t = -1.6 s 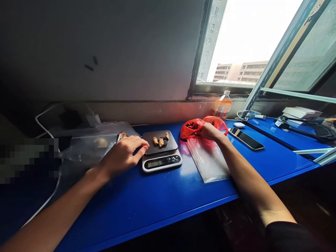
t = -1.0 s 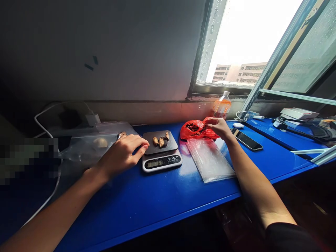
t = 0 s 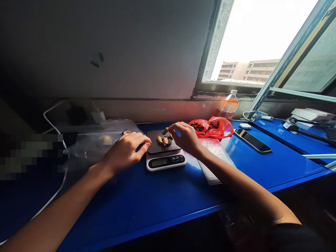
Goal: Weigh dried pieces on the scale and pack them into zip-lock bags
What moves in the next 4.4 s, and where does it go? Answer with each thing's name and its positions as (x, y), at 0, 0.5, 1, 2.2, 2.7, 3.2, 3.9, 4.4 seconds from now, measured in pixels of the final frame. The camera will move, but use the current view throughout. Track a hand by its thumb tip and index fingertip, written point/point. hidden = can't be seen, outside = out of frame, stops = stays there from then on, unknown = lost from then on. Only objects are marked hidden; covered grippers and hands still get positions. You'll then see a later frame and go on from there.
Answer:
dark dried piece: (169, 137) (166, 144) stops
left hand: (149, 144)/(150, 146) (149, 145)/(150, 146) (140, 139)/(142, 140) (143, 142)/(143, 142) (144, 143)/(144, 143) (144, 144)/(145, 144) (144, 144)/(145, 144) (145, 146)/(146, 146)
right hand: (171, 131)/(169, 135) (193, 122)/(188, 123) (215, 123)/(213, 123) (205, 130)/(206, 132) (181, 139)/(179, 142) (210, 117)/(209, 115) (211, 117)/(211, 121) unknown

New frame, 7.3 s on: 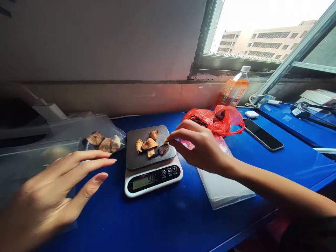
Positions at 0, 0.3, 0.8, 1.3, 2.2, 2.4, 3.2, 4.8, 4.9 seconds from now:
clear zip-lock bag: (223, 178) (223, 178) (223, 178) (220, 175) hidden outside outside outside outside
right hand: (172, 141)/(167, 144) (197, 143)/(193, 144) (204, 146)/(205, 143) (210, 142)/(207, 142) (137, 208)/(145, 187) (144, 235)/(152, 226) (154, 214)/(157, 215) outside unknown

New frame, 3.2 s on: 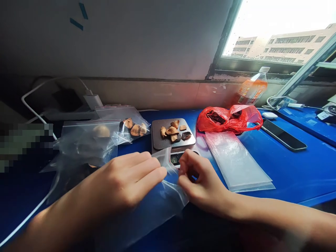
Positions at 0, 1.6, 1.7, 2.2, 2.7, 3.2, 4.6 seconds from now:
clear zip-lock bag: (144, 206) (118, 190) (123, 191) (128, 170) (116, 175) (114, 170) (115, 176)
dark rounded dried piece: (186, 136) (186, 136) (186, 136) (187, 138) (183, 127) hidden hidden
left hand: (157, 176)/(163, 183) (161, 212)/(191, 178) (156, 211)/(187, 176) (147, 179)/(157, 133) (144, 172)/(157, 135) (142, 171)/(155, 134) (147, 174)/(158, 137)
right hand: (179, 181)/(183, 180) (163, 214)/(151, 219) unknown

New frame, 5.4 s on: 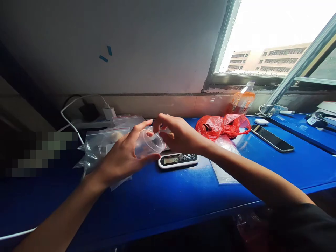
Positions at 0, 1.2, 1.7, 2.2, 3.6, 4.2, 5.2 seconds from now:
left hand: (161, 155)/(153, 122) (157, 156)/(146, 117) (158, 151)/(145, 117) (158, 147)/(145, 119) (150, 139)/(138, 114) (145, 138)/(135, 114) (150, 141)/(140, 117)
right hand: (165, 134)/(158, 134) (171, 131)/(170, 123) (140, 138)/(143, 136) (134, 114)/(150, 125) (162, 123)/(172, 132) (173, 139)/(159, 144) (184, 131)/(179, 132)

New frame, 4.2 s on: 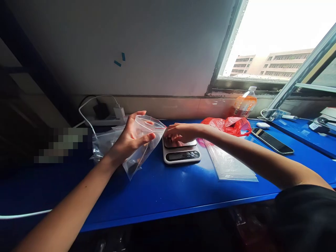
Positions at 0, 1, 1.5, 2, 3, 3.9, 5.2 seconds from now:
clear zip-lock bag: (141, 147) (141, 147) (143, 148) (156, 153) (180, 158) (174, 151) (172, 177)
left hand: (154, 135)/(145, 113) (158, 137)/(149, 117) (160, 136)/(147, 114) (161, 136)/(148, 113) (164, 137)/(163, 141) (160, 132)/(159, 134) (172, 145)/(169, 144)
right hand: (177, 138)/(164, 142) (187, 131)/(183, 132) (158, 124)/(156, 122) (167, 134)/(176, 143) (187, 128)/(189, 122) (187, 129)/(190, 122) (176, 147)/(170, 139)

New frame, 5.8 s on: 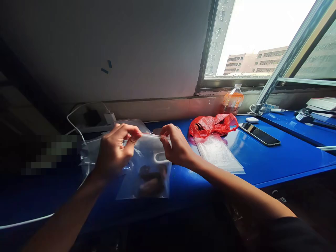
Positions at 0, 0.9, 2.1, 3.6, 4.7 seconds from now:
clear zip-lock bag: (146, 167) (120, 134) (123, 133) (120, 135) (120, 136)
large curled dried piece: hidden hidden (230, 103) (160, 135) (160, 135)
left hand: (141, 134)/(142, 137) (120, 120)/(111, 107) (130, 131)/(128, 123) (127, 133)/(126, 125) (153, 136)/(153, 130)
right hand: (164, 140)/(162, 137) (211, 127)/(205, 127) (215, 107)/(217, 97) (218, 121)/(217, 121) (190, 135)/(193, 137)

